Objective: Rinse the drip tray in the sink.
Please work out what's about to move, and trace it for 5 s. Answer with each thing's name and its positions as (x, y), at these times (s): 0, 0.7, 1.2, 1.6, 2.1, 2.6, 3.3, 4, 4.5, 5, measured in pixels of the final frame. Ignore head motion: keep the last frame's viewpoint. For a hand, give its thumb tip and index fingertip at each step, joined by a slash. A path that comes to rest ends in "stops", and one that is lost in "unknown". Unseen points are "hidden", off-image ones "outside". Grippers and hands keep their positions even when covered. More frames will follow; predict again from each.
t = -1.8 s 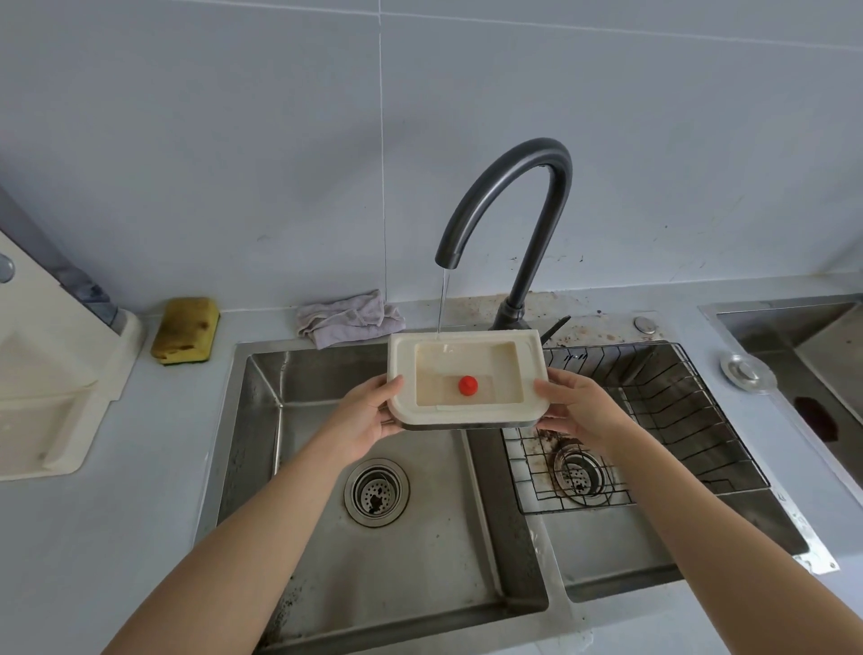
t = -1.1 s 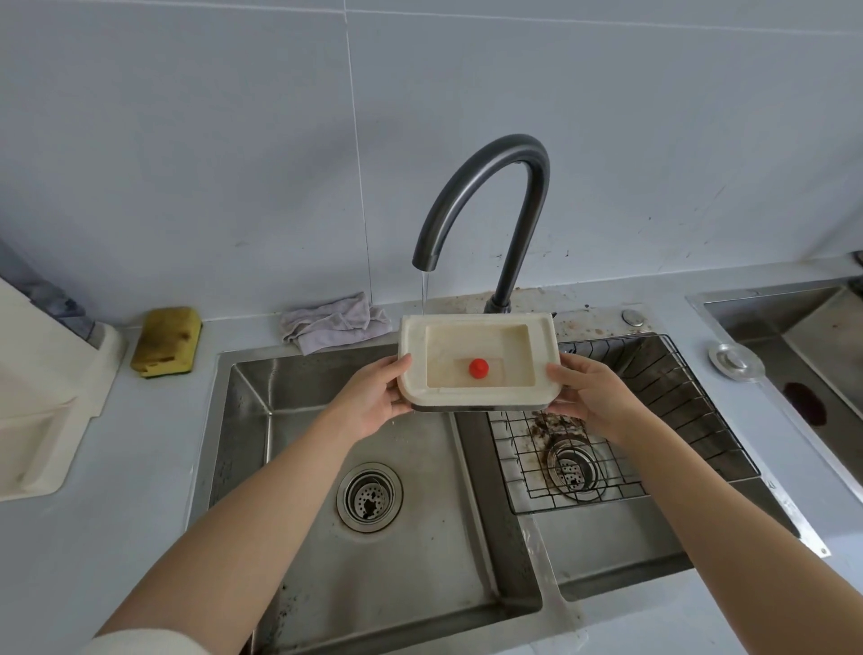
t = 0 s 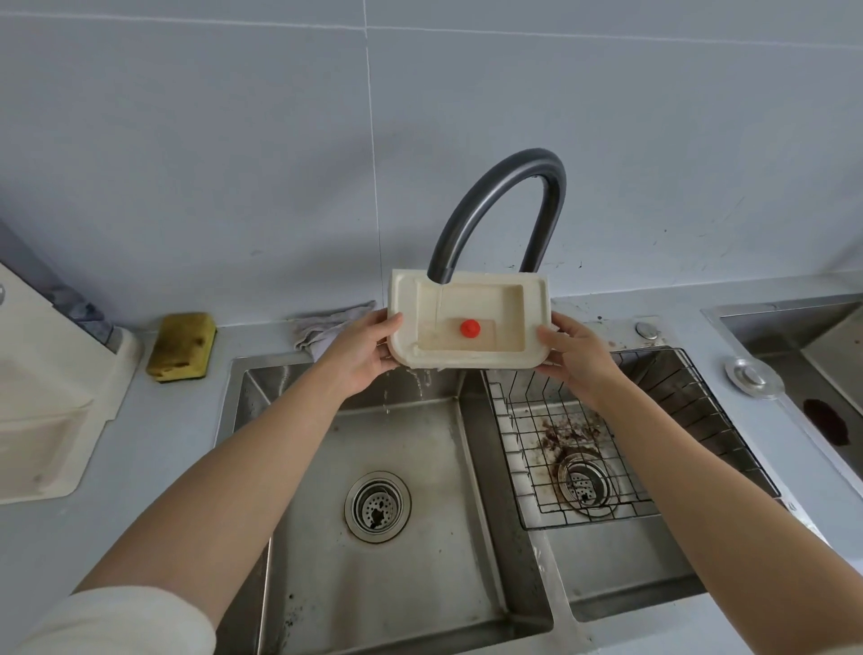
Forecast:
cream drip tray with red float: (469, 319) (411, 307) (387, 330) (405, 354) (427, 370) (458, 370) (479, 342) (456, 352) (428, 378) (397, 369)
left hand: (405, 318)/(410, 312) (346, 312)/(351, 301) (319, 329)/(324, 317) (341, 347)/(343, 330) (368, 352)/(371, 343) (403, 348)/(406, 341) (420, 318)/(426, 312) (392, 340)/(401, 332) (362, 388)/(372, 380) (335, 391)/(345, 389)
right hand: (537, 329)/(531, 313) (481, 311)/(476, 290) (455, 343)/(450, 323) (470, 376)/(463, 357) (488, 399)/(482, 383) (516, 402)/(512, 387) (537, 372)/(537, 358) (518, 373)/(521, 355) (496, 380)/(499, 359) (462, 352)/(458, 341)

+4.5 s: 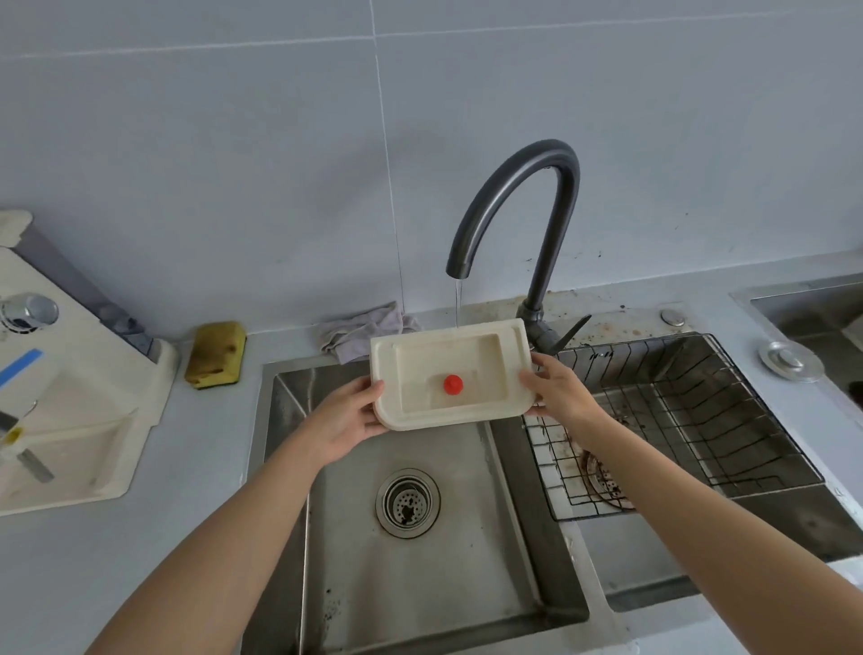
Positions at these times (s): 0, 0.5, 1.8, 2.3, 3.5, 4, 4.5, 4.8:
cream drip tray with red float: (452, 374) (421, 366) (425, 348) (453, 362) (464, 377) (455, 371) (445, 365) (449, 366)
left hand: (387, 386)/(397, 378) (362, 390)/(372, 388) (373, 366)/(372, 364) (397, 370)/(389, 360) (404, 379)/(407, 374) (398, 378)/(399, 373) (390, 371)/(391, 367) (391, 373)/(394, 367)
right hand: (519, 372)/(521, 352) (484, 346)/(479, 336) (489, 328)/(480, 306) (520, 353)/(513, 326) (535, 367)/(524, 364) (559, 317)/(579, 323) (543, 303)/(575, 315) (536, 291)/(570, 306)

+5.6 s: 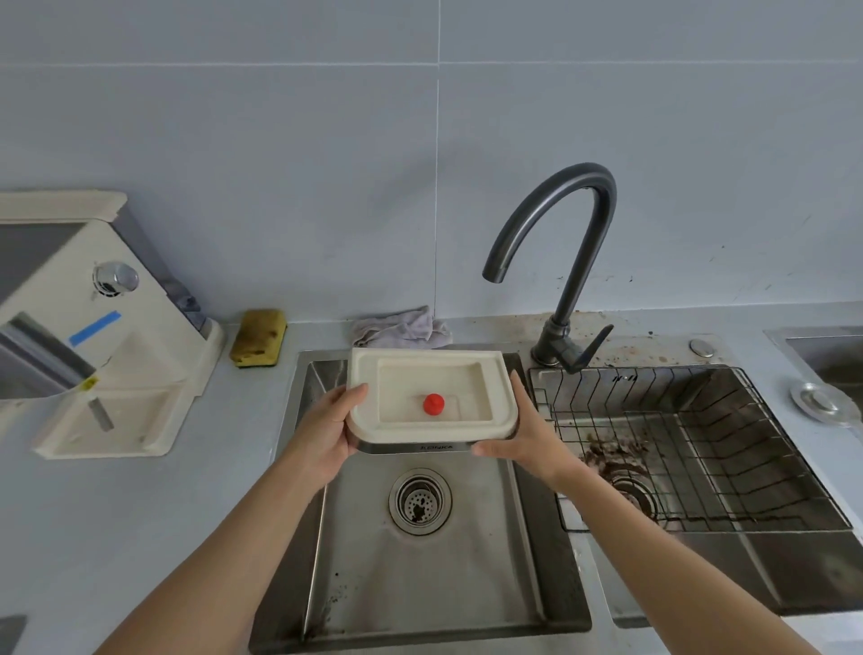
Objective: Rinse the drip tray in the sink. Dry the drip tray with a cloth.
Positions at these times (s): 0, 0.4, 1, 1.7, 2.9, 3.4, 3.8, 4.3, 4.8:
cream drip tray with red float: (431, 398) (407, 433) (415, 443) (426, 450) (413, 468) (406, 451) (400, 413) (372, 394) (336, 407)
left hand: (368, 388)/(374, 383) (377, 445)/(344, 385) (400, 441)/(381, 379) (432, 390)/(385, 379) (404, 383)/(353, 407) (380, 383)/(340, 392) (314, 371)/(355, 378) (321, 398)/(333, 387) (262, 408)/(298, 399)
right hand: (469, 457)/(477, 378) (442, 501)/(444, 427) (451, 492)/(433, 473) (463, 458)/(434, 506) (458, 460)/(421, 544) (448, 451)/(433, 507) (433, 444)/(446, 415) (414, 441)/(422, 364) (385, 349)/(367, 318)

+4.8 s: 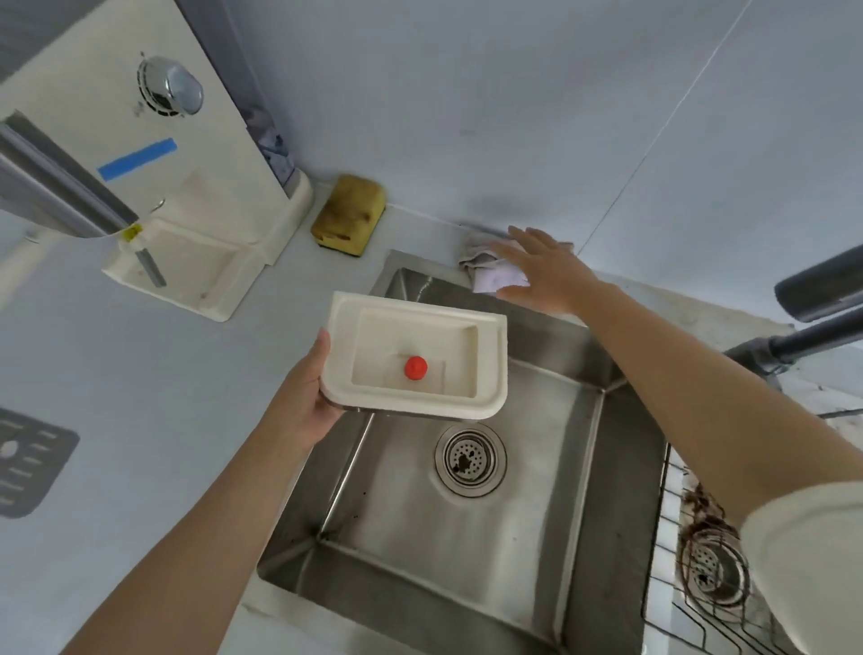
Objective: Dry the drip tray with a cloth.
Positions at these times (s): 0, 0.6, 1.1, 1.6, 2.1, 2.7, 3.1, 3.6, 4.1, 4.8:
cream drip tray with red float: (415, 357) (417, 364) (459, 354) (497, 364) (464, 371) (444, 371) (453, 387) (488, 404) (478, 380) (482, 374)
pale purple cloth: (496, 269) (525, 271) (518, 305) (435, 330) (433, 431) (548, 450) (598, 432) (481, 372) (597, 410) (614, 476)
left hand: (327, 328)/(372, 329) (324, 332)/(373, 335) (366, 319)/(416, 319) (399, 314)/(439, 309) (381, 334)/(431, 347) (374, 335)/(387, 339) (377, 349)/(393, 350) (422, 362)/(437, 358) (413, 353)/(421, 350) (418, 350)/(432, 345)
right hand: (497, 290)/(488, 238) (495, 275)/(480, 251) (483, 242)/(476, 249) (392, 328)/(417, 294) (370, 406)/(382, 374) (501, 440)/(502, 403) (553, 402)/(555, 368) (474, 384)/(454, 342) (560, 378)/(550, 348) (564, 389)/(559, 415)

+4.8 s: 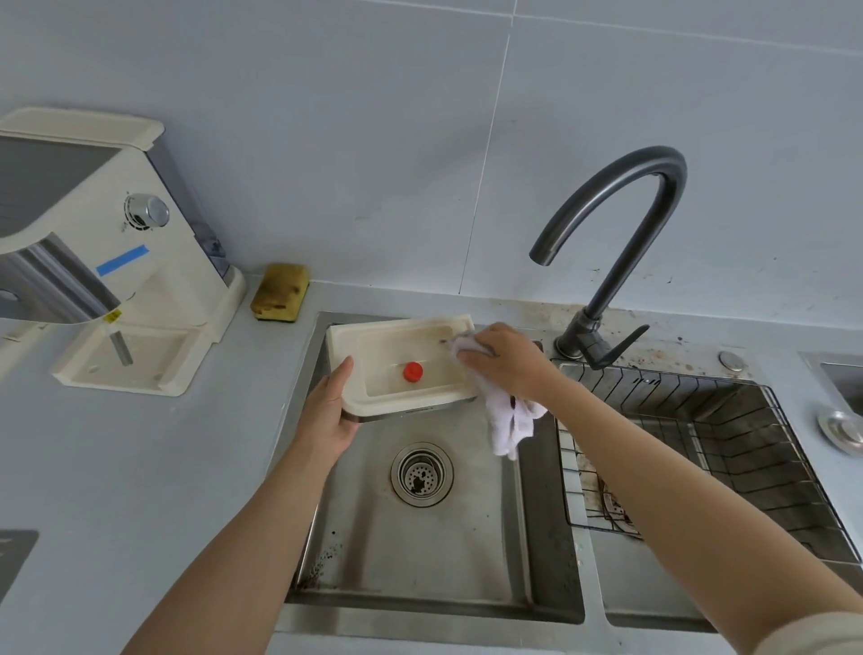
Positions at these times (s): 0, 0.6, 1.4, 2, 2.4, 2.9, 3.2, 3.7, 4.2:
cream drip tray with red float: (406, 366) (425, 363) (424, 368) (411, 366) (411, 363) (405, 334) (419, 341) (387, 360) (388, 364)
pale purple cloth: (502, 397) (447, 391) (443, 390) (470, 393) (482, 404) (416, 348) (421, 335) (469, 362) (484, 366)
left hand: (356, 358)/(366, 354) (376, 352)/(383, 348) (372, 349)/(383, 351) (365, 352)/(368, 355) (371, 343)/(372, 354) (362, 320)/(384, 335) (378, 338)/(397, 338) (331, 366)/(346, 362) (321, 354)/(338, 350)
right hand: (457, 351)/(458, 368) (406, 346)/(407, 348) (390, 361)/(397, 363) (426, 356)/(443, 371) (436, 364)/(457, 376) (400, 330)/(414, 314) (401, 347)/(412, 335) (461, 327)/(470, 324) (474, 313)/(467, 327)

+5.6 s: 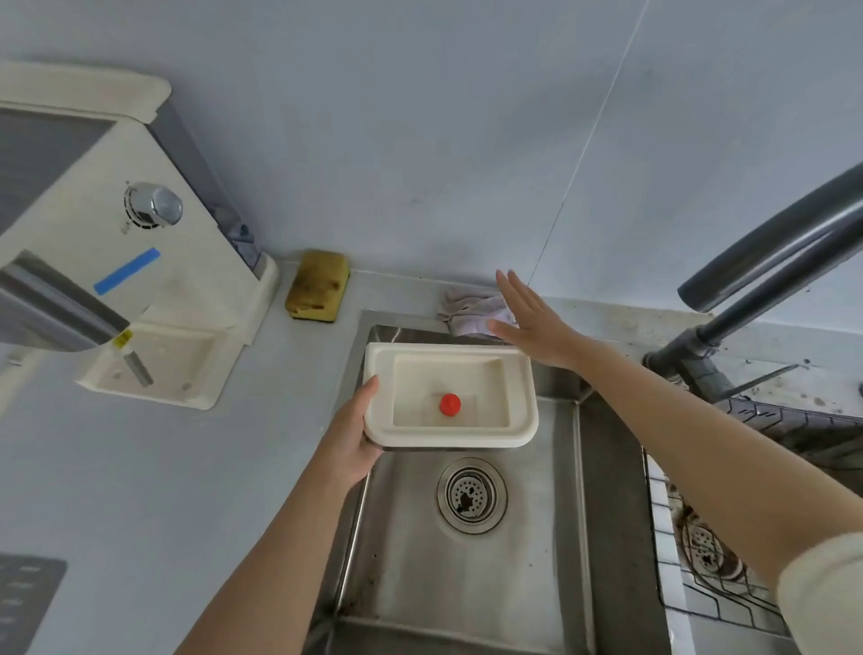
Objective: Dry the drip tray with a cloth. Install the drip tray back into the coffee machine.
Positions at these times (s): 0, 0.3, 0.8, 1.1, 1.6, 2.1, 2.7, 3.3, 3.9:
cream drip tray with red float: (450, 396) (457, 401) (461, 486) (386, 538) (153, 642) outside outside stops
perforated metal drip grate: (20, 604) (20, 604) (20, 604) (20, 604) (20, 604) (20, 604) (20, 604) (30, 577) (80, 566)
left hand: (382, 377)/(404, 374) (375, 378)/(400, 372) (370, 463)/(388, 431) (322, 626)/(316, 475) outside/(113, 577) outside/(95, 593) outside/(16, 571) outside outside
right hand: (483, 321)/(496, 270) (509, 458)/(562, 346) (515, 585)/(530, 438) (444, 620)/(460, 479) outside/(226, 614) outside/(228, 608) outside/(211, 598) outside outside/(52, 595)

